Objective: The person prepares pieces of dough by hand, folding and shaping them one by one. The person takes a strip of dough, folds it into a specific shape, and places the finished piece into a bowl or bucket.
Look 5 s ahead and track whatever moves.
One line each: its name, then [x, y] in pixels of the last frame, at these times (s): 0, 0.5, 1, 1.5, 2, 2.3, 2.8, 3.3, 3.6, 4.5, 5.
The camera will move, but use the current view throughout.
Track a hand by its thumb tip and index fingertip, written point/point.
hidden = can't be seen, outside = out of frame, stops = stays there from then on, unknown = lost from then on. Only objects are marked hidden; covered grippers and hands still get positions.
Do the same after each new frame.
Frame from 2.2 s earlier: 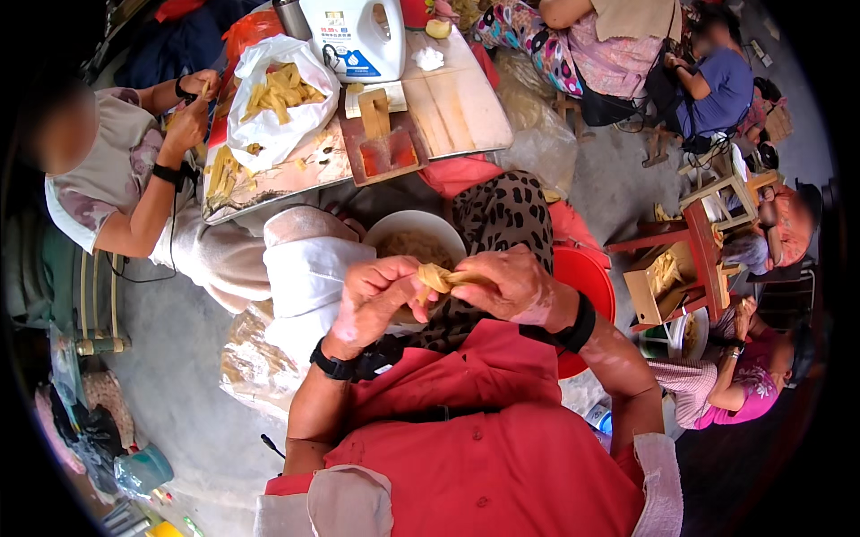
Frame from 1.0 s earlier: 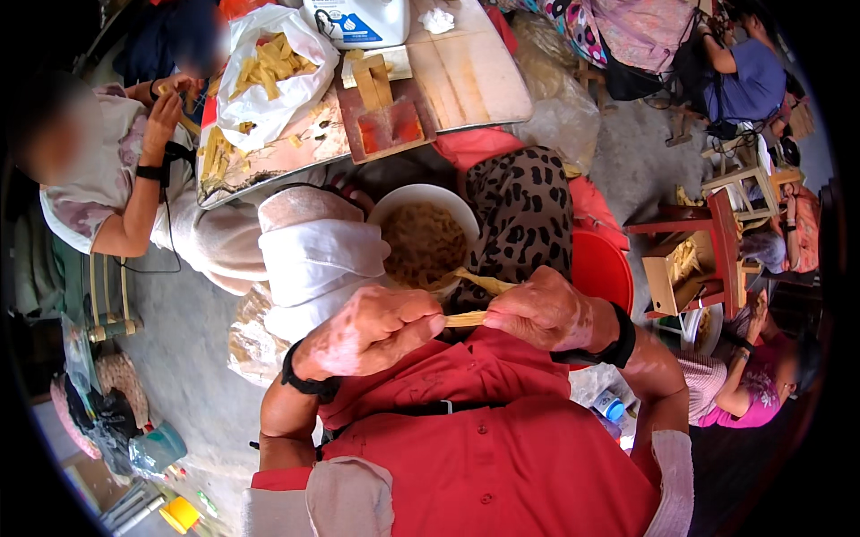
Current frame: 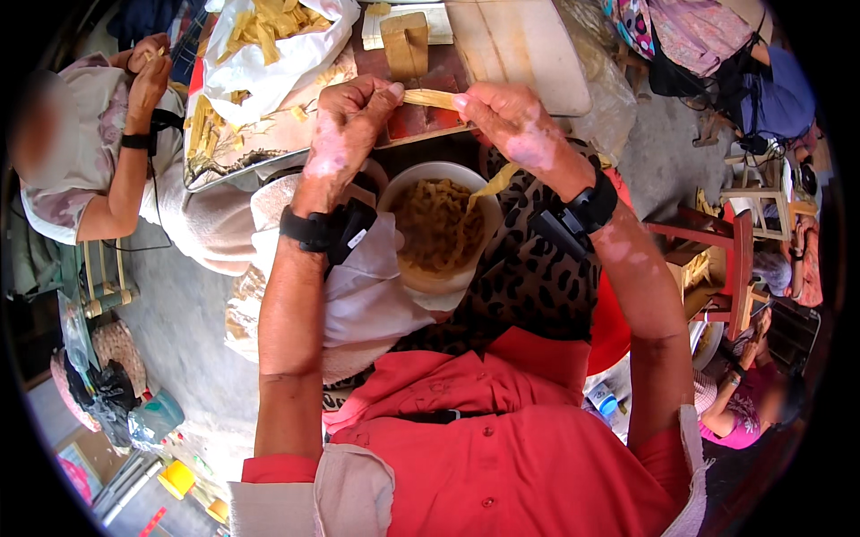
long yellow dough strip: [433, 98] [473, 181] [472, 257] [435, 258] [450, 295] [431, 273] [499, 233] [492, 217] [482, 233] [476, 236] [473, 256]
left hand: [399, 88]/[399, 108] [417, 161]/[415, 160] [449, 251]/[449, 245] [422, 271]/[428, 229] [394, 301]/[388, 307] [350, 262]/[398, 271] [486, 268]/[500, 253] [481, 256]/[494, 241] [464, 237]/[463, 214] [467, 241]/[479, 234] [455, 243]/[483, 230]
right hand: [460, 103]/[480, 117] [494, 191]/[505, 202] [486, 268]/[486, 263] [463, 280]/[470, 276] [493, 312]/[494, 301] [473, 303]/[465, 291] [502, 253]/[486, 264] [500, 228]/[473, 247] [499, 226]/[476, 231] [475, 248]/[462, 253] [483, 260]/[478, 259]

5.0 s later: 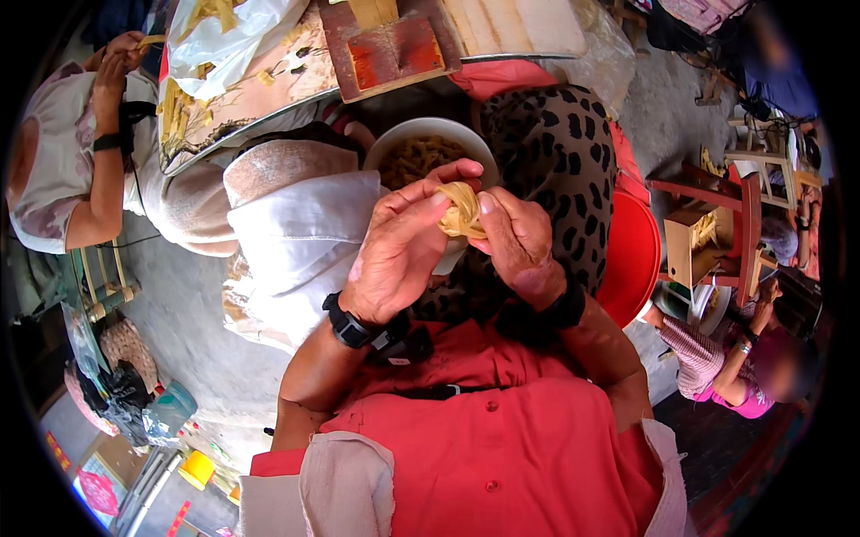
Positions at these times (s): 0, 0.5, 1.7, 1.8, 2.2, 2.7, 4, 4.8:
long yellow dough strip: [460, 211] [450, 221] [453, 280] [450, 275] [461, 256] [416, 270] [450, 81] [405, 162]
left hand: [436, 196]/[469, 181] [443, 220]/[465, 212] [399, 287]/[417, 290] [400, 285]/[422, 284] [459, 284]/[459, 248] [360, 272]/[367, 277] [372, 89]/[375, 113] [365, 166]/[364, 149]
right hand: [473, 216]/[467, 215] [472, 236]/[469, 229] [502, 279]/[505, 268] [501, 278]/[505, 267] [495, 265]/[497, 258] [458, 280]/[463, 271] [476, 87]/[483, 99] [448, 177]/[454, 177]

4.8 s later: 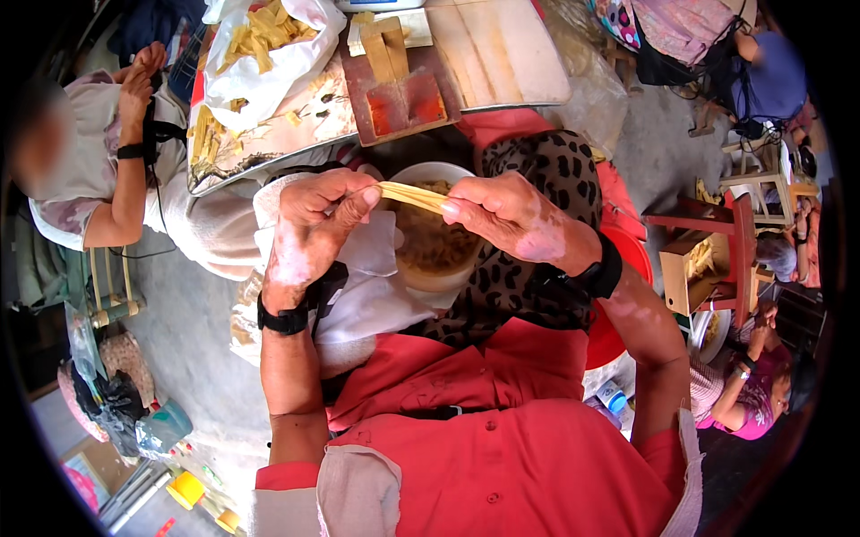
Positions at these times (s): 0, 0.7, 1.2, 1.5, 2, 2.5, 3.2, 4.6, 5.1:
long yellow dough strip: [414, 197] [408, 206] [402, 137] [448, 162] [452, 166] [440, 183] [433, 191] [459, 267] [465, 271]
left hand: [380, 199]/[380, 185] [339, 192]/[352, 218] [363, 156]/[386, 152] [445, 195]/[452, 173] [434, 198]/[432, 180] [419, 185]/[421, 172] [419, 192]/[432, 180] [431, 274]/[441, 264] [478, 289]/[482, 264]
right hand: [449, 210]/[455, 210] [447, 218]/[449, 220] [433, 189]/[431, 196] [452, 184]/[446, 203] [459, 170]/[452, 196] [447, 194]/[430, 200] [441, 201]/[434, 211] [494, 278]/[503, 269] [492, 277]/[504, 272]

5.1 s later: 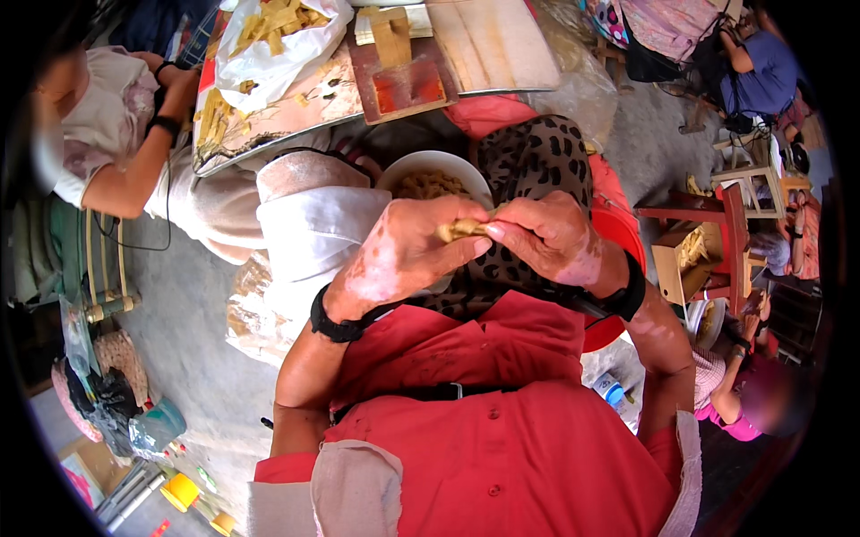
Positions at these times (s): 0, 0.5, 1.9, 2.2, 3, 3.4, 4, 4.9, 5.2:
long yellow dough strip: [464, 230] [429, 208] [447, 160] [461, 224] [465, 277] [416, 248] [484, 210] [474, 211] [464, 215]
left hand: [476, 247]/[480, 224] [380, 192]/[380, 201] [417, 145]/[413, 142] [451, 224]/[449, 220] [465, 292]/[458, 273] [335, 237]/[340, 273] [476, 247]/[487, 228] [451, 221]/[449, 196] [444, 216]/[445, 199]
right hand: [490, 234]/[500, 230] [472, 216]/[483, 216] [471, 165]/[473, 172] [473, 231]/[484, 232] [471, 280]/[480, 272] [476, 270]/[484, 267] [490, 229]/[478, 247] [483, 222]/[473, 232] [464, 243]/[461, 241]

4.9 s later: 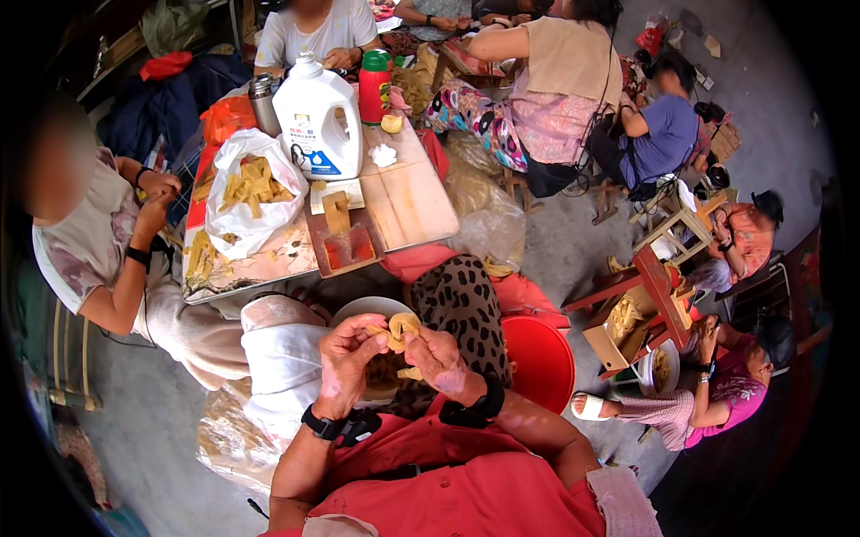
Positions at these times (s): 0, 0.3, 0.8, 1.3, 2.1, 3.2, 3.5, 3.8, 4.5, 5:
long yellow dough strip: [400, 330] [395, 334] [394, 341] [391, 354] [396, 346] [426, 372] [411, 393] [357, 288] [354, 242] [385, 298]
left hand: [385, 338]/[382, 322] [381, 336]/[381, 326] [393, 349]/[399, 339] [386, 360]/[391, 360] [385, 348]/[397, 357] [418, 388]/[407, 388] [381, 397]/[371, 401] [331, 286]/[334, 295] [332, 239]/[336, 250] [358, 288]/[357, 284]
right hand: [408, 336]/[403, 346] [396, 353]/[395, 353] [396, 361]/[404, 364] [393, 367]/[404, 369] [407, 357]/[421, 348] [441, 381]/[448, 379] [437, 397]/[441, 393] [383, 291]/[389, 291] [371, 245]/[378, 250] [399, 302]/[402, 307]

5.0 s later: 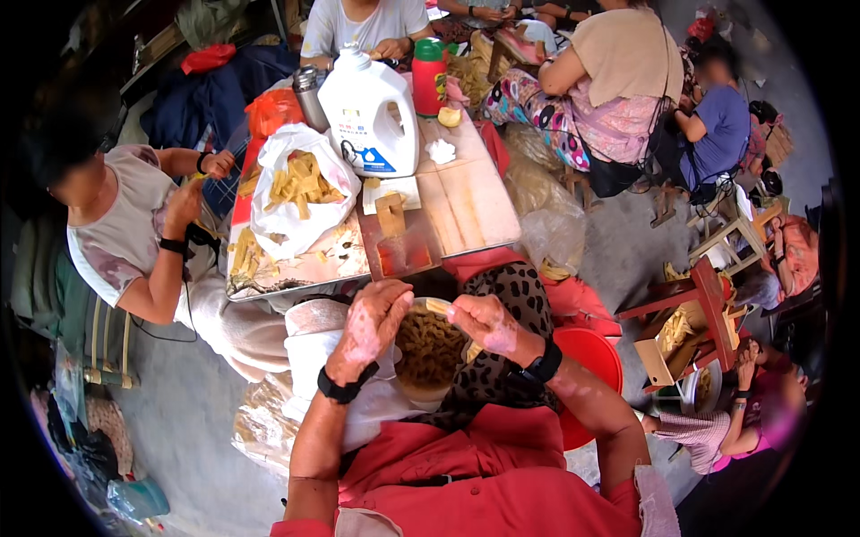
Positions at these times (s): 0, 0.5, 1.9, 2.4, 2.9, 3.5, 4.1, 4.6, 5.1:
long yellow dough strip: [439, 307] [441, 359] [399, 328] [451, 341] [458, 338] [437, 359] [441, 358] [437, 371] [446, 365]
left hand: [411, 298]/[411, 292] [425, 356]/[427, 355] [389, 345]/[409, 336] [451, 374]/[455, 353] [438, 355]/[432, 345] [421, 345]/[423, 342] [443, 364]/[448, 357] [430, 368]/[437, 365] [443, 370]/[439, 362]
right hand: [454, 313]/[456, 318] [458, 368]/[459, 368] [426, 355]/[429, 357] [454, 360]/[447, 367] [466, 335]/[453, 354] [443, 364]/[434, 371] [445, 370]/[446, 383] [441, 381]/[447, 381] [451, 377]/[464, 378]

